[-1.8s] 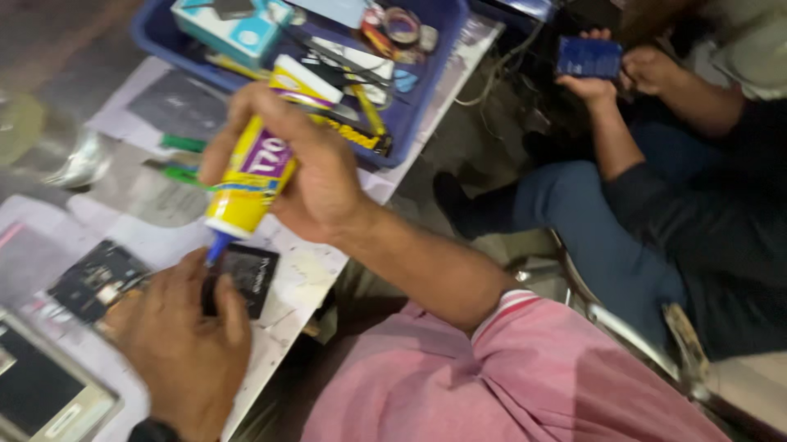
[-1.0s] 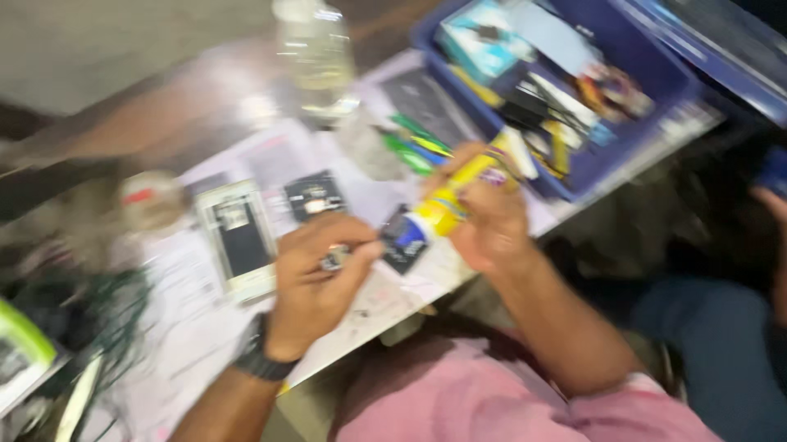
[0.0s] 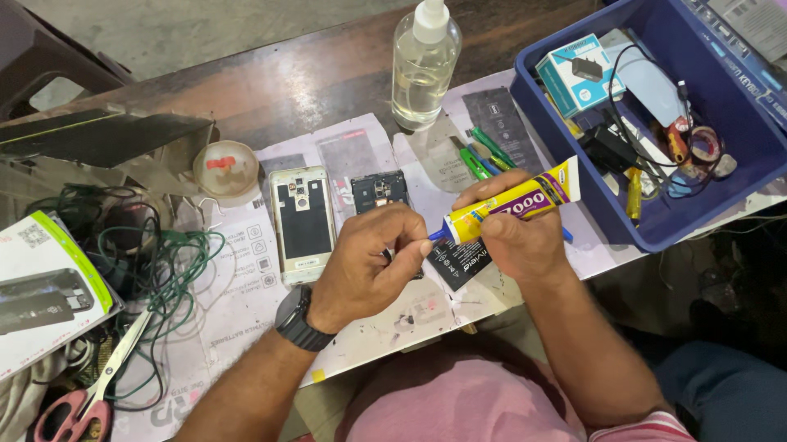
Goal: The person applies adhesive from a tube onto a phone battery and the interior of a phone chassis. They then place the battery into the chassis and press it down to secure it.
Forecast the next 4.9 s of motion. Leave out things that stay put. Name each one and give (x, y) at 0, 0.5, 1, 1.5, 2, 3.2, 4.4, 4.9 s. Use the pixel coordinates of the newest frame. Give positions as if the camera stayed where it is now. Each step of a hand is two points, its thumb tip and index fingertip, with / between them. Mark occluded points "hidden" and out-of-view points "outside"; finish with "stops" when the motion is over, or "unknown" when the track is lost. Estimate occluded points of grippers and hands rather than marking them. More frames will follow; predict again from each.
yellow T7000 adhesive tube: (510, 205) (510, 210) (510, 201) (511, 200) (515, 206) (436, 207) (428, 198) (424, 193)
left hand: (427, 245)/(417, 248) (405, 227)/(399, 235) (387, 215)/(383, 235) (276, 79)/(260, 73) (421, 215)/(424, 217) (313, 230)/(314, 222) (315, 214)/(309, 193) (310, 206)/(301, 183)
right hand: (490, 225)/(490, 190) (476, 230)/(488, 197) (495, 217)/(493, 187) (497, 211)/(490, 185) (492, 222)/(497, 188) (410, 238)/(408, 212) (403, 224)/(402, 201) (404, 218)/(397, 193)

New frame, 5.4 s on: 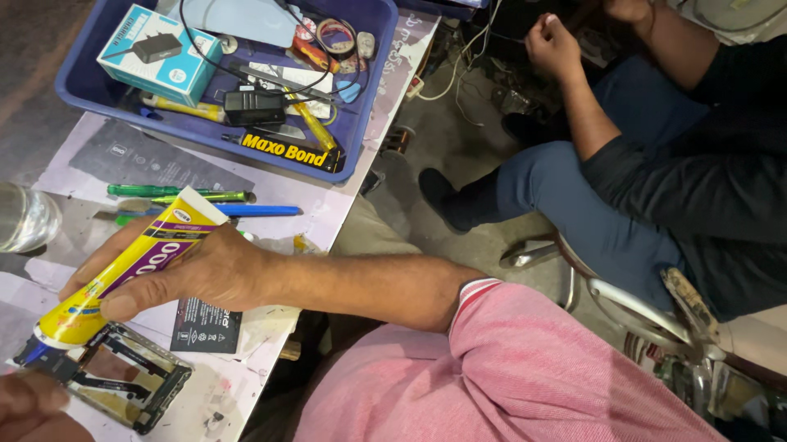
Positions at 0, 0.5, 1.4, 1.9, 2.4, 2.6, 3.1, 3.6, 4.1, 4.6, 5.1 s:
yellow T7000 adhesive tube: (132, 268) (136, 267) (209, 221) (186, 236) (186, 255) (190, 247) (193, 235) (190, 247) (201, 250) (204, 260) (124, 297)
left hand: (55, 373)/(7, 361) (68, 345)/(6, 337) (21, 347)/outside (79, 358)/(59, 362) (53, 339)/(87, 340) outside/(16, 360) (47, 366)/(52, 377) (60, 356)/(57, 362) outside/(38, 370) (68, 345)/(81, 350) (24, 399)/(43, 414)
right hand: (119, 316)/(94, 300) (119, 312)/(94, 298) (208, 239)/(188, 219) (182, 256)/(158, 234) (172, 289)/(150, 256) (179, 279)/(157, 248) (190, 255)/(164, 226) (185, 281)/(159, 246) (197, 282)/(173, 244) (201, 298)/(177, 260) (142, 331)/(107, 302)

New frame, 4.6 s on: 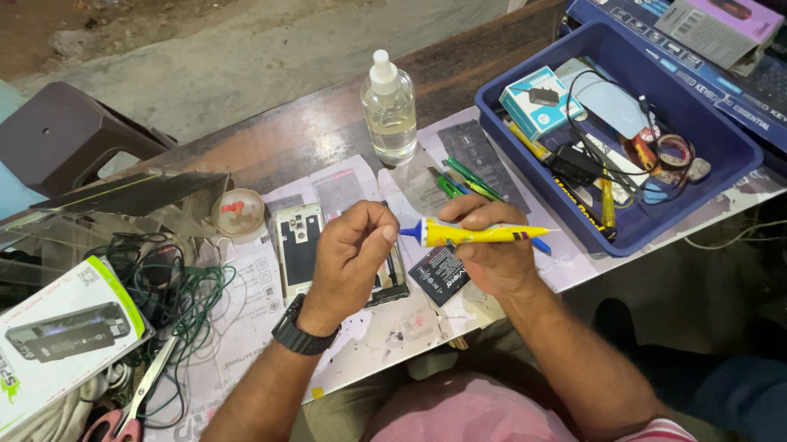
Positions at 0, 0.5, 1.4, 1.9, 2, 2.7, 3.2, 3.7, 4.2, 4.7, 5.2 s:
yellow T7000 adhesive tube: (483, 233) (429, 224) (428, 223) (417, 224) (415, 225) (411, 221) (485, 215) (490, 216) (479, 218) (487, 211) (490, 209)
left hand: (390, 231)/(390, 238) (330, 243)/(327, 259) (330, 244)/(326, 246) (314, 242)/(310, 258) (316, 237)/(313, 255) (307, 241)/(306, 248) (389, 231)/(397, 252) (421, 256)/(410, 247) (391, 243)/(392, 260) (390, 253)/(384, 255) (352, 243)/(394, 256)
right hand: (461, 255)/(470, 223) (425, 250)/(419, 221) (406, 249)/(406, 232) (393, 252)/(382, 228) (392, 253)/(380, 228) (387, 246)/(378, 222) (466, 241)/(465, 200) (473, 242)/(471, 203) (460, 243)/(461, 204) (469, 234)/(467, 196) (477, 228)/(472, 193)

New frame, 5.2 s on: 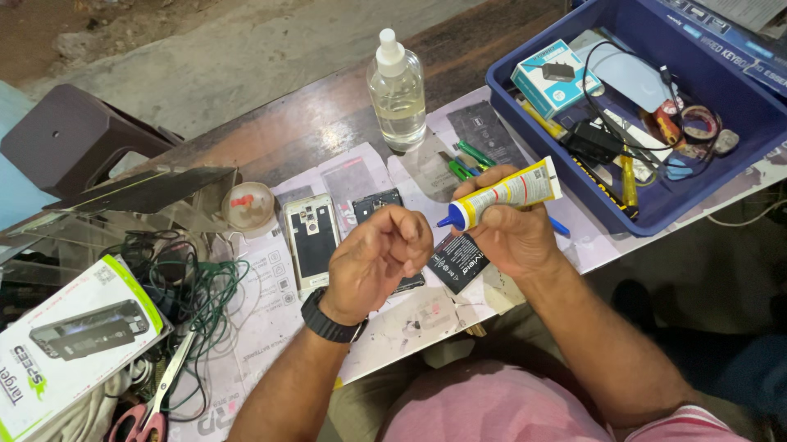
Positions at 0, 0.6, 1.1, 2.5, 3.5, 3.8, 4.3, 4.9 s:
yellow T7000 adhesive tube: (504, 194) (512, 193) (508, 194) (490, 219) (507, 198) (508, 194) (506, 194) (499, 203)
left hand: (365, 230)/(407, 243) (383, 245)/(401, 225) (398, 252)/(408, 252) (398, 226)/(399, 236) (395, 221)/(405, 232) (421, 237)/(412, 237) (416, 226)/(420, 219) (418, 228)/(412, 224)
right hand: (492, 213)/(486, 178) (502, 211)/(494, 175) (509, 211)/(489, 178) (450, 242)/(454, 206) (484, 213)/(471, 185) (490, 208)/(473, 179) (486, 207)/(469, 182) (473, 223)/(463, 191)

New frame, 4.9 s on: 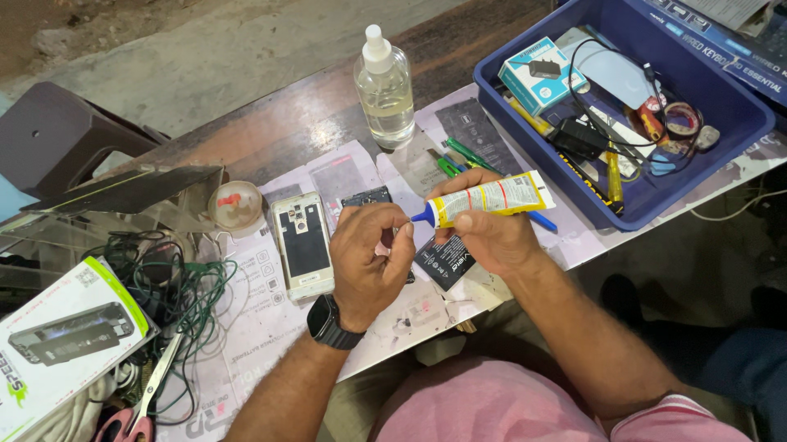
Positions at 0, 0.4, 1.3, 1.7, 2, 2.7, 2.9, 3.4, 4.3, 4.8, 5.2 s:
yellow T7000 adhesive tube: (488, 200) (519, 183) (531, 185) (529, 221) (509, 211) (461, 196) (473, 212) (457, 203) (438, 207) (428, 204) (381, 175)
black phone battery: (444, 259) (444, 259) (466, 245) (412, 252) (388, 254) (379, 269) (381, 265) (385, 267) (381, 267) (379, 259) (342, 240)
left hand: (408, 225)/(402, 221) (398, 229)/(391, 243) (471, 263)/(446, 248) (401, 234)/(430, 220) (375, 225)/(428, 215) (363, 226)/(436, 229) (357, 221)/(434, 227) (361, 222)/(430, 233) (369, 219)/(424, 244) (366, 221)/(414, 237) (324, 204)/(376, 203)
right hand: (463, 219)/(453, 188) (506, 186)/(491, 165) (510, 188)/(510, 158) (515, 223)/(490, 208) (510, 198)/(467, 210) (488, 192)/(456, 175) (494, 209)/(473, 195) (528, 137)/(458, 196) (482, 138)/(446, 201) (446, 166)/(435, 207) (404, 122)/(365, 158)

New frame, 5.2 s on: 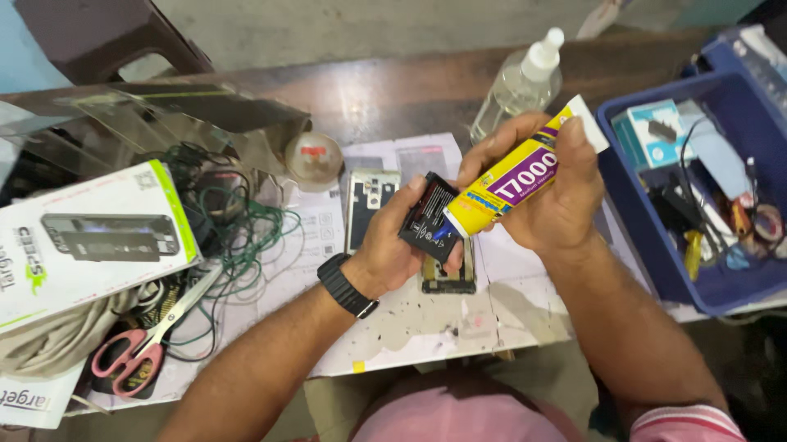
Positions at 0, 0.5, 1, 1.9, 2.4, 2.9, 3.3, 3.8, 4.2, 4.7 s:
yellow T7000 adhesive tube: (523, 171) (512, 158) (507, 172) (514, 179) (501, 187) (500, 190) (513, 179) (509, 180) (517, 173) (514, 175)
black phone battery: (433, 219) (413, 199) (419, 207) (425, 214) (423, 211) (422, 213) (425, 213) stops
left hand: (414, 176)/(462, 193) (388, 158)/(443, 173) (397, 159)/(454, 184) (410, 166)/(464, 199) (407, 166)/(454, 203) (406, 169)/(452, 202) (407, 167)/(461, 206) (407, 166)/(459, 199) (408, 166)/(464, 198) (408, 166)/(467, 193)
right hand: (580, 129)/(508, 148) (509, 163)/(491, 146) (489, 178)/(483, 162) (489, 191)/(493, 168) (475, 198)/(482, 174) (472, 201)/(478, 179) (482, 188)/(489, 169) (478, 188)/(485, 169) (486, 181)/(494, 162) (489, 180)/(497, 160)

